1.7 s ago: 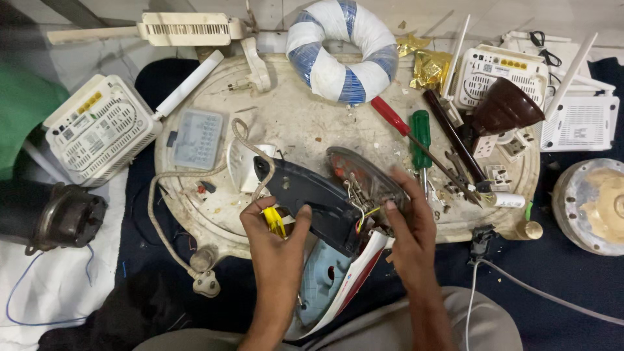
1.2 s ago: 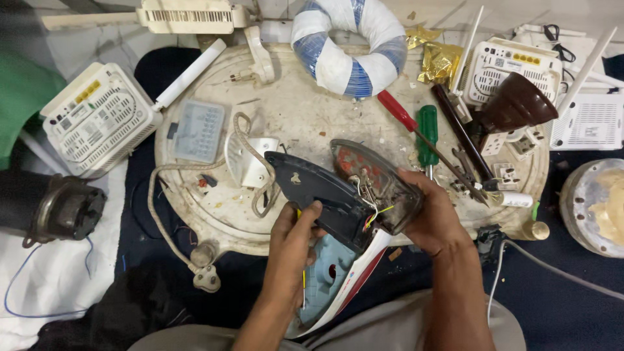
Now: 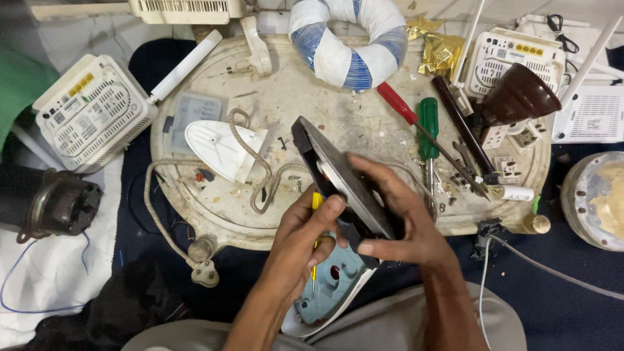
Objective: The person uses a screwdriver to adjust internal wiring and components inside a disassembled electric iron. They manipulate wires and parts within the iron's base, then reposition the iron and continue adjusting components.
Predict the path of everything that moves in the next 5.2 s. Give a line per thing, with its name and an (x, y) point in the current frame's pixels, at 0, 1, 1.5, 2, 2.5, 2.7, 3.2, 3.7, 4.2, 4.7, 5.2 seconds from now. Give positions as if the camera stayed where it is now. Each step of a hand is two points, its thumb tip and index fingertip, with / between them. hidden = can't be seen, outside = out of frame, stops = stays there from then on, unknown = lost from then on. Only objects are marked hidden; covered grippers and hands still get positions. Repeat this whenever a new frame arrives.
black plastic iron base cover: (330, 190) (332, 192) (315, 191) (330, 188) (350, 182) (383, 174) (431, 161) (365, 180) (386, 178) (377, 178) (373, 181)
metal iron soleplate: (351, 180) (362, 177) (377, 171) (347, 155) (365, 168) hidden hidden hidden hidden hidden hidden
white, red and blue iron housing: (333, 285) (333, 285) (333, 285) (333, 285) (333, 285) (333, 285) (329, 294) (342, 305) (365, 308) (361, 305) (361, 305)
small yellow screwdriver: (316, 222) (301, 203) (295, 204) (290, 190) (307, 190) (291, 198) (304, 229) (299, 244) (313, 252) (297, 209) (297, 209)
left hand: (335, 198)/(346, 186) (363, 220)/(320, 180) (342, 205)/(324, 165) (366, 194)/(305, 181) (382, 209)/(322, 168) (352, 215)/(310, 163) (336, 226)/(320, 225) (318, 237)/(301, 254) (342, 243)/(323, 231) (323, 204)/(324, 206) (322, 205)/(329, 208)
right hand: (365, 249)/(355, 163) (370, 240)/(365, 163) (416, 208)/(380, 178) (387, 218)/(361, 163) (365, 247)/(369, 163) (396, 230)/(402, 154) (446, 201)/(435, 167) (389, 198)/(370, 174) (417, 210)/(393, 190) (413, 219)/(391, 189) (410, 223)/(388, 187)

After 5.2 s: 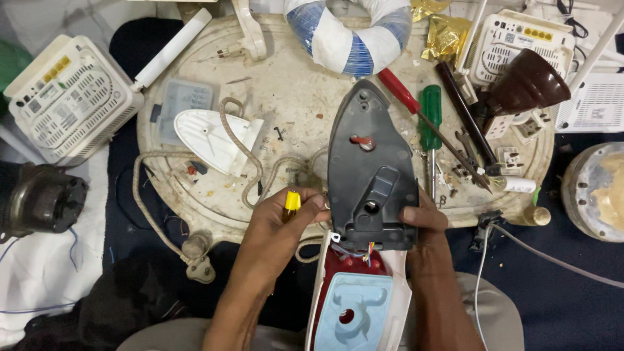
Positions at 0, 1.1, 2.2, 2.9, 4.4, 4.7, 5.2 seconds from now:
black plastic iron base cover: (371, 171) (359, 178) (353, 188) (366, 177) (363, 174) (358, 173) (370, 168)
metal iron soleplate: hidden hidden (316, 170) hidden (336, 152) (334, 153) (338, 159)
small yellow screwdriver: (293, 203) (301, 241) (294, 207) (298, 196) (298, 208) (292, 209) (291, 197)
left hand: (319, 198)/(326, 201) (319, 189)/(325, 219) (306, 201)/(301, 199) (321, 182)/(322, 186) (319, 193)/(320, 188) (315, 194)/(315, 186) (315, 178)/(314, 178)
right hand: (408, 215)/(385, 177) (385, 193)/(377, 178) (376, 190)/(369, 183) (393, 190)/(389, 173) (332, 208)/(384, 145) (326, 208)/(389, 130) (333, 217)/(384, 135)

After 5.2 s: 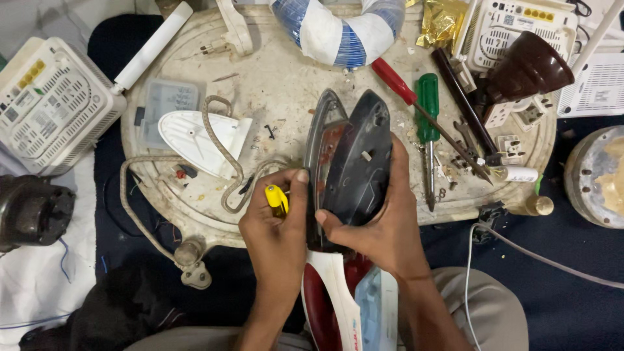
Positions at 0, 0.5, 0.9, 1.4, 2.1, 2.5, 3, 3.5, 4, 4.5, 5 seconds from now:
black plastic iron base cover: (359, 166) (443, 173) (386, 168) (378, 155) (397, 176) (417, 190) (444, 248) (462, 283) (440, 234) (422, 220) (406, 184)
metal iron soleplate: (326, 156) (346, 141) (349, 129) (356, 133) (372, 166) (373, 171) (316, 142) (376, 200) (394, 194) (389, 199) (383, 165)
white, red and blue iron housing: (349, 302) (351, 302) (349, 298) (351, 289) (334, 292) (328, 299) (316, 310) (324, 324) (334, 311) (349, 315) (349, 287)
small yellow screwdriver: (277, 199) (281, 198) (282, 201) (282, 198) (302, 189) (317, 186) (280, 173) (291, 211) (319, 202) (329, 209) (342, 191)
left hand: (301, 178)/(301, 177) (305, 171)/(298, 162) (310, 172)/(304, 163) (316, 173)/(310, 165) (351, 212)/(343, 164) (367, 226)/(356, 140) (279, 213)/(326, 104) (305, 305)/(348, 127) (383, 270)/(364, 126) (369, 276)/(372, 135) (358, 236)/(379, 140)
right hand: (321, 219)/(373, 129) (346, 225)/(454, 136) (329, 229)/(427, 129) (329, 217)/(411, 116) (335, 226)/(401, 126) (342, 251)/(379, 164) (339, 300)/(448, 167) (358, 310)/(454, 181) (326, 276)/(357, 194) (331, 282)/(390, 128) (325, 253)/(395, 132)

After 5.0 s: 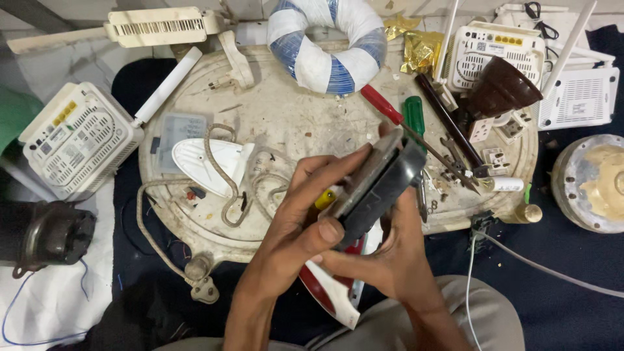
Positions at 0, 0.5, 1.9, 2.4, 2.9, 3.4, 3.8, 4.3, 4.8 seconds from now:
black plastic iron base cover: (382, 193) (367, 181) (359, 173) (362, 172) (369, 169) (395, 151) (401, 149) stops
metal iron soleplate: (363, 177) (344, 173) hidden hidden hidden hidden hidden hidden hidden
white, red and blue iron housing: (336, 283) (347, 288) (346, 283) (343, 280) (341, 276) (344, 262) (348, 263) (346, 262) (335, 246)
small yellow screwdriver: (326, 199) hidden (297, 193) (299, 192) (302, 200) (257, 185) (281, 218) (271, 212) (255, 233)
left hand: (334, 232)/(360, 157) (368, 214)/(343, 169) (342, 186)/(345, 156) (338, 182)/(345, 156) (349, 188)/(341, 148) (267, 181)/(269, 163) (280, 226)/(274, 210) (280, 218)/(269, 213) (374, 254)/(375, 232)
right hand: (318, 256)/(375, 150) (318, 221)/(412, 126) (376, 190)/(395, 148) (366, 184)/(385, 150) (370, 192)/(377, 154) (392, 163)/(406, 136) (402, 154)/(414, 126) (401, 150)/(410, 128) (401, 148)/(416, 130)

